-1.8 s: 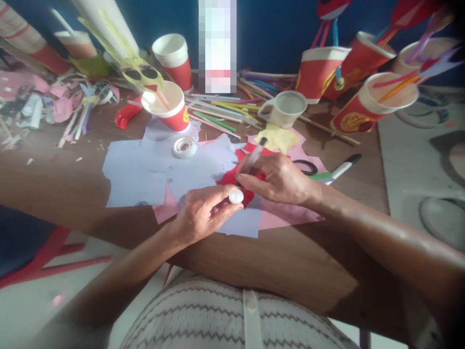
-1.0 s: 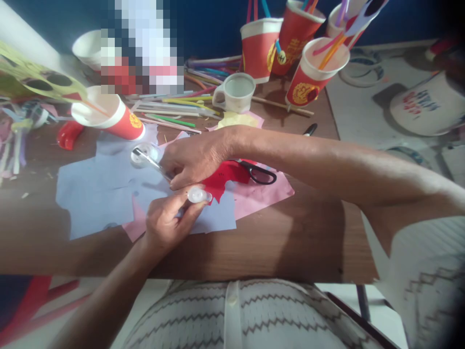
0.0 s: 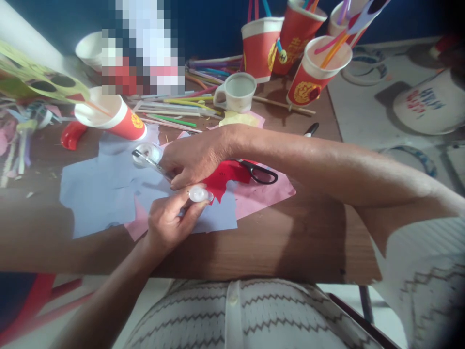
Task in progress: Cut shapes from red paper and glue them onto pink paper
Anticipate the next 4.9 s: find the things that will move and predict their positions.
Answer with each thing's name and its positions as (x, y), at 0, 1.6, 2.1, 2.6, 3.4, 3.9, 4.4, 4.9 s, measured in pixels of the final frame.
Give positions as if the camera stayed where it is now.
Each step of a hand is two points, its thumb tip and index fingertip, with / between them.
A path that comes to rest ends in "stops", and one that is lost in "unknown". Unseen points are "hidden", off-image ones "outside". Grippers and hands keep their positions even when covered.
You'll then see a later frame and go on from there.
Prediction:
white glue stick: (200, 195) (199, 194) (199, 194) (201, 196) (168, 192) (181, 192) stops
clear pen with black grip: (153, 165) hidden (237, 219) (243, 204) (240, 147) (237, 153) (235, 185) (228, 209)
left hand: (203, 197)/(204, 189) (204, 199)/(204, 189) (202, 200)/(205, 190) (204, 203)/(206, 194) (172, 196)/(174, 190) (185, 196)/(187, 191) (186, 196)/(189, 191) (188, 198)/(190, 191)

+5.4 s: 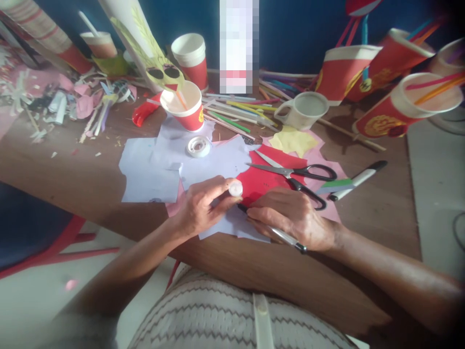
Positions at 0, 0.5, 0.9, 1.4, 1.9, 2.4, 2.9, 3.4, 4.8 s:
clear pen with black grip: (275, 230) (281, 223) (287, 208) (283, 189) (261, 160) (234, 147) (220, 147) (212, 153) (217, 150)
right hand: (256, 218)/(253, 222) (263, 216)/(259, 222) (267, 205)/(263, 210) (262, 192)/(261, 196) (246, 173)/(259, 186) (237, 165)/(253, 166) (228, 171)/(236, 176) (223, 174)/(236, 180) (227, 172)/(236, 178)

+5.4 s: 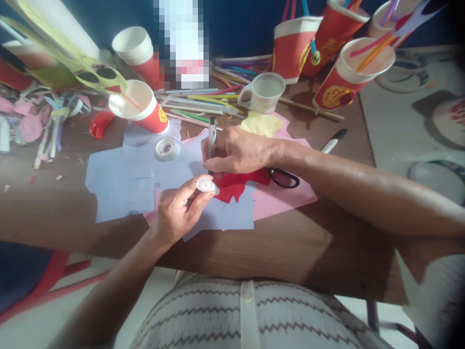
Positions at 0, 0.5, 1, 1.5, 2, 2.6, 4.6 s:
white glue stick: (207, 185) (207, 185) (207, 185) (199, 185) (172, 184) (161, 148) (181, 119)
clear pen with black grip: (211, 144) (237, 163) (252, 187) (269, 160) (256, 159) (261, 154) (299, 91)
left hand: (210, 191)/(211, 180) (210, 191)/(210, 181) (209, 191)/(210, 182) (198, 189)/(200, 178) (163, 185)/(170, 180) (172, 151)/(177, 142) (183, 185)/(183, 175)
right hand: (209, 164)/(225, 169) (225, 174)/(236, 183) (232, 191)/(229, 193) (247, 166)/(245, 174) (247, 170)/(240, 167) (264, 163)/(242, 163) (287, 138)/(279, 148)

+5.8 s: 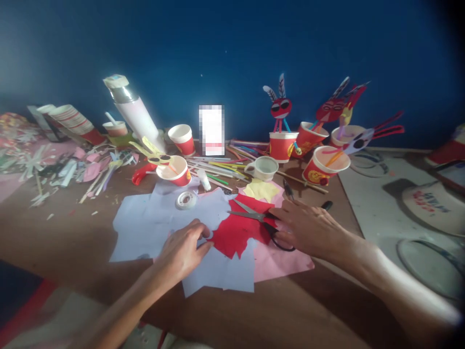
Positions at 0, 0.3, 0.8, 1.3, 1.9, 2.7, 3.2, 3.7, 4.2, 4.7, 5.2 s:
red paper sheet: (240, 228) (240, 228) (241, 228) (241, 230) (198, 154) (235, 172) (242, 173) (245, 173) stops
black-handled scissors: (261, 218) (260, 218) (261, 219) (269, 221) (294, 234) (246, 223) stops
left hand: (208, 240)/(209, 240) (210, 242)/(210, 241) (212, 233)/(209, 230) (232, 246)/(229, 243) (196, 195)/(195, 195) (227, 205)/(227, 201) (231, 208)/(230, 207) (233, 208)/(230, 206) (231, 209)/(230, 208) (230, 208)/(228, 211) (229, 209)/(229, 207)

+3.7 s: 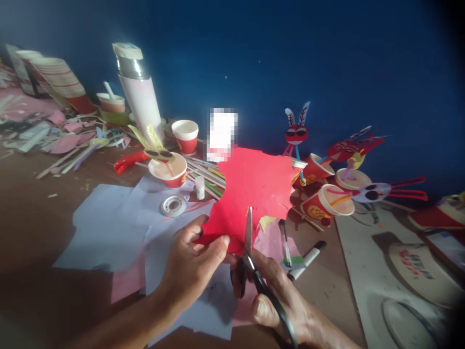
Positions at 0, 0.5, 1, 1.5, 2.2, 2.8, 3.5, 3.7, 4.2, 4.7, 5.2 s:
red paper sheet: (251, 194) (250, 193) (251, 195) (253, 195) (243, 205) (251, 203) (250, 204) (250, 205) (253, 202) (253, 204) (257, 209)
left hand: (234, 238)/(230, 233) (231, 238)/(229, 235) (229, 236)/(226, 238) (228, 236)/(227, 232) (230, 228)/(226, 230) (236, 239)/(234, 257) (236, 242)/(234, 265) (236, 243)/(235, 265) (238, 243)/(236, 265) (238, 243)/(236, 264) (237, 243)/(235, 258)
right hand: (255, 314)/(230, 278) (254, 308)/(232, 274) (250, 307)/(236, 279) (252, 308)/(234, 279) (250, 300)/(237, 277) (252, 308)/(231, 280) (257, 316)/(233, 278) (253, 314)/(232, 276) (251, 314)/(233, 279) (249, 310)/(233, 282) (247, 310)/(235, 284)

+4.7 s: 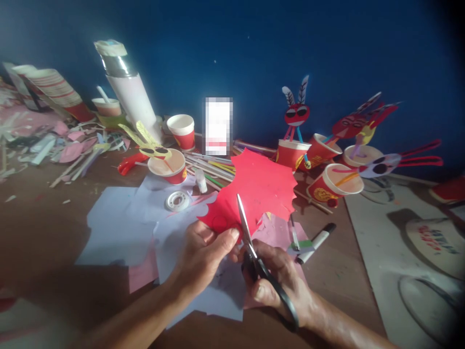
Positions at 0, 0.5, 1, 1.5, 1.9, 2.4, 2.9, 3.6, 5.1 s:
red paper sheet: (254, 192) (257, 196) (258, 201) (262, 198) (266, 199) (266, 206) (273, 207) (266, 208) (270, 212)
left hand: (239, 231)/(238, 250) (238, 231)/(237, 245) (236, 234)/(236, 241) (238, 227)/(235, 239) (242, 230)/(240, 239) (240, 231)/(238, 241) (240, 233)/(240, 242) (238, 232)/(236, 244) (237, 229)/(235, 241)
right hand: (252, 292)/(238, 268) (251, 293)/(240, 269) (250, 292)/(238, 271) (249, 285)/(242, 266) (251, 291)/(238, 263) (252, 291)/(237, 272) (259, 294)/(238, 273) (260, 288)/(242, 276) (252, 281)/(244, 282)

